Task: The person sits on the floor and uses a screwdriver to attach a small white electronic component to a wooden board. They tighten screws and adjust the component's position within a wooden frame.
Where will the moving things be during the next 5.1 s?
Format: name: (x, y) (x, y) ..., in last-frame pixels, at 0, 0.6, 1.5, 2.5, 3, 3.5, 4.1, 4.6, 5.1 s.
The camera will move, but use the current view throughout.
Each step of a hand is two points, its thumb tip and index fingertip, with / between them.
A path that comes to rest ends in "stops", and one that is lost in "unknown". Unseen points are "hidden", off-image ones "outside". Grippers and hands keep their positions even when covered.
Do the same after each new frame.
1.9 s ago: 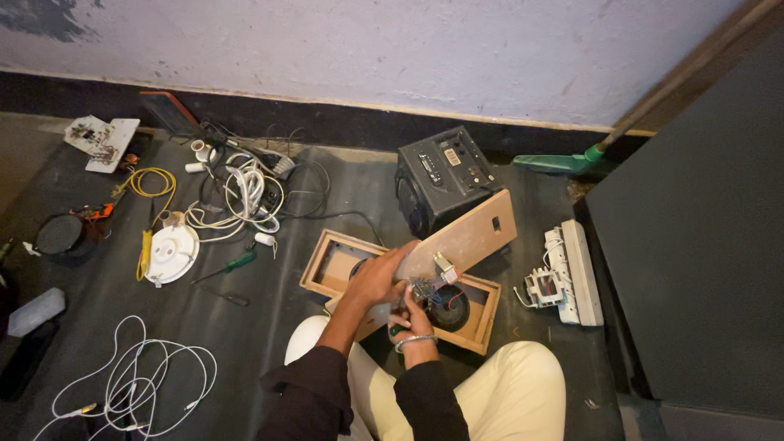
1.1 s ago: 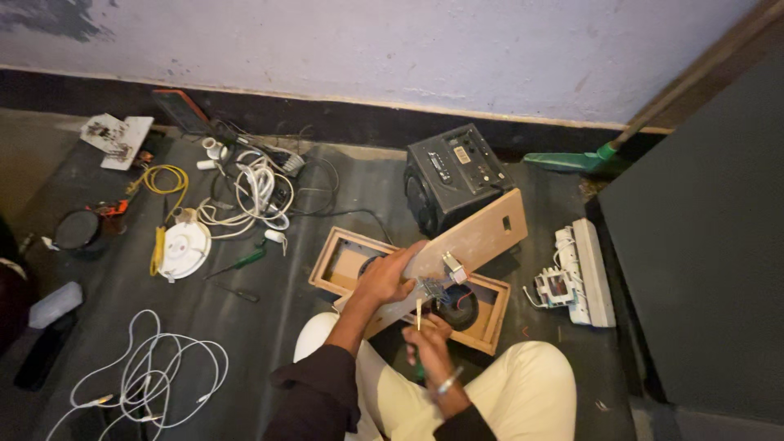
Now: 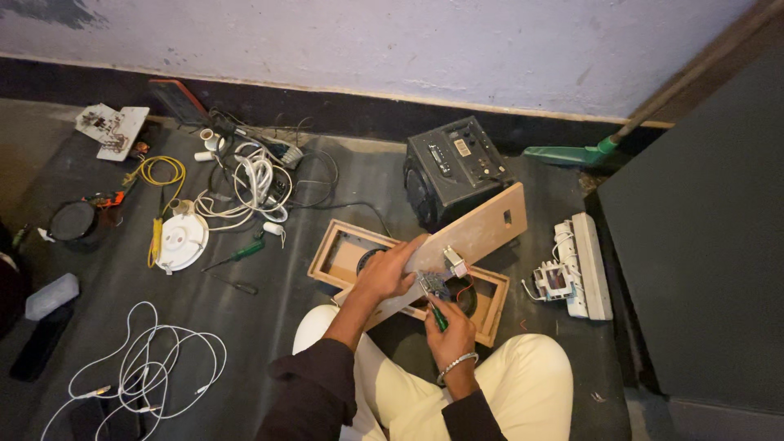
right hand: (430, 312)/(430, 295) (437, 314)/(435, 301) (436, 308)/(447, 308) (436, 298)/(424, 305) (436, 316)/(438, 300) (432, 311)/(439, 303) (439, 307)/(435, 307) (439, 324)/(429, 297) (438, 306)/(435, 297)

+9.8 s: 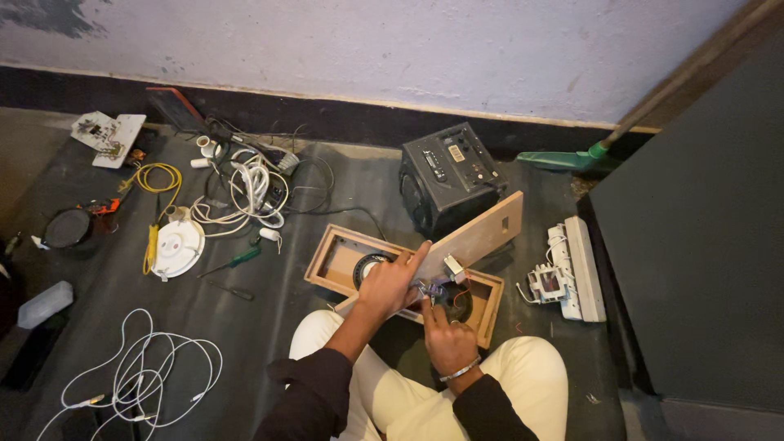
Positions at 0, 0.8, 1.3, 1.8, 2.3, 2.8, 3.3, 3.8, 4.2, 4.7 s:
left hand: (414, 292)/(426, 239) (413, 290)/(425, 239) (412, 290)/(416, 243) (416, 290)/(417, 251) (419, 293)/(417, 248) (416, 290)/(417, 248) (413, 291)/(417, 246) (410, 294)/(417, 245) (412, 292)/(418, 245) (413, 293)/(405, 259)
right hand: (433, 322)/(426, 297) (425, 313)/(432, 298) (425, 314)/(425, 299) (426, 309)/(426, 301) (432, 323)/(425, 297) (428, 308)/(426, 293) (428, 317)/(429, 297) (429, 309)/(427, 294) (422, 311)/(427, 292) (424, 314)/(422, 300)

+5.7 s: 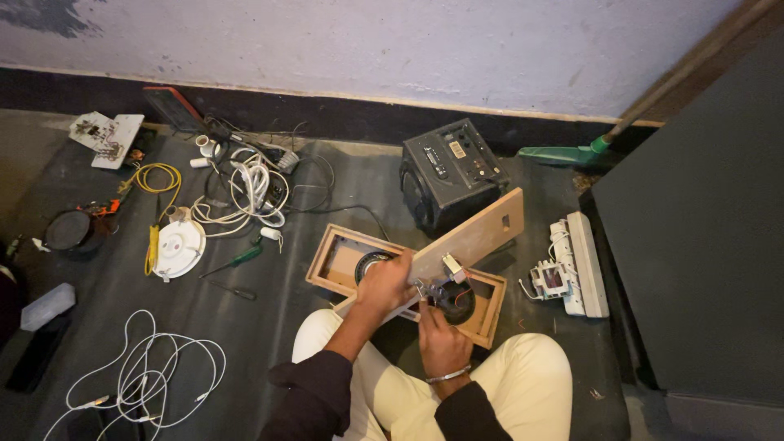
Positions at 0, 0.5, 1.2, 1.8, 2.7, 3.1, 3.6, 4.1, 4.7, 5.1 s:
green-handled screwdriver: (428, 305) (428, 311) (429, 311) (448, 295) (446, 293) (450, 292) (429, 315) (428, 314) (425, 314) (421, 310)
left hand: (414, 290)/(406, 261) (414, 290)/(405, 262) (419, 288)/(408, 260) (416, 288)/(405, 260) (414, 276)/(406, 257) (414, 275)/(409, 253) (413, 274)/(412, 249) (414, 275)/(412, 247) (418, 277)/(417, 253) (417, 277)/(414, 255)
right hand: (422, 320)/(422, 302) (424, 310)/(424, 299) (429, 315)/(426, 305) (434, 292)/(443, 284) (434, 290)/(442, 282) (435, 292)/(450, 278) (422, 315)/(426, 300) (420, 313)/(426, 298) (420, 314)/(425, 296) (415, 309)/(422, 297)

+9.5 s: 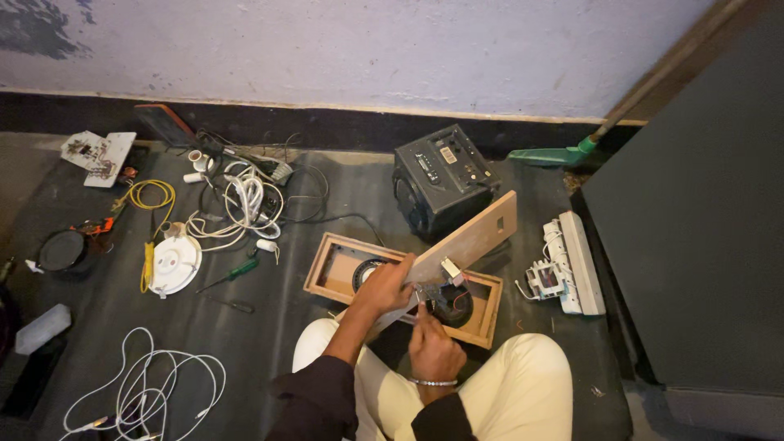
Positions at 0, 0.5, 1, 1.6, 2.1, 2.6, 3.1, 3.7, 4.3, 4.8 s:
green-handled screwdriver: (421, 310) (420, 311) (421, 327) stops

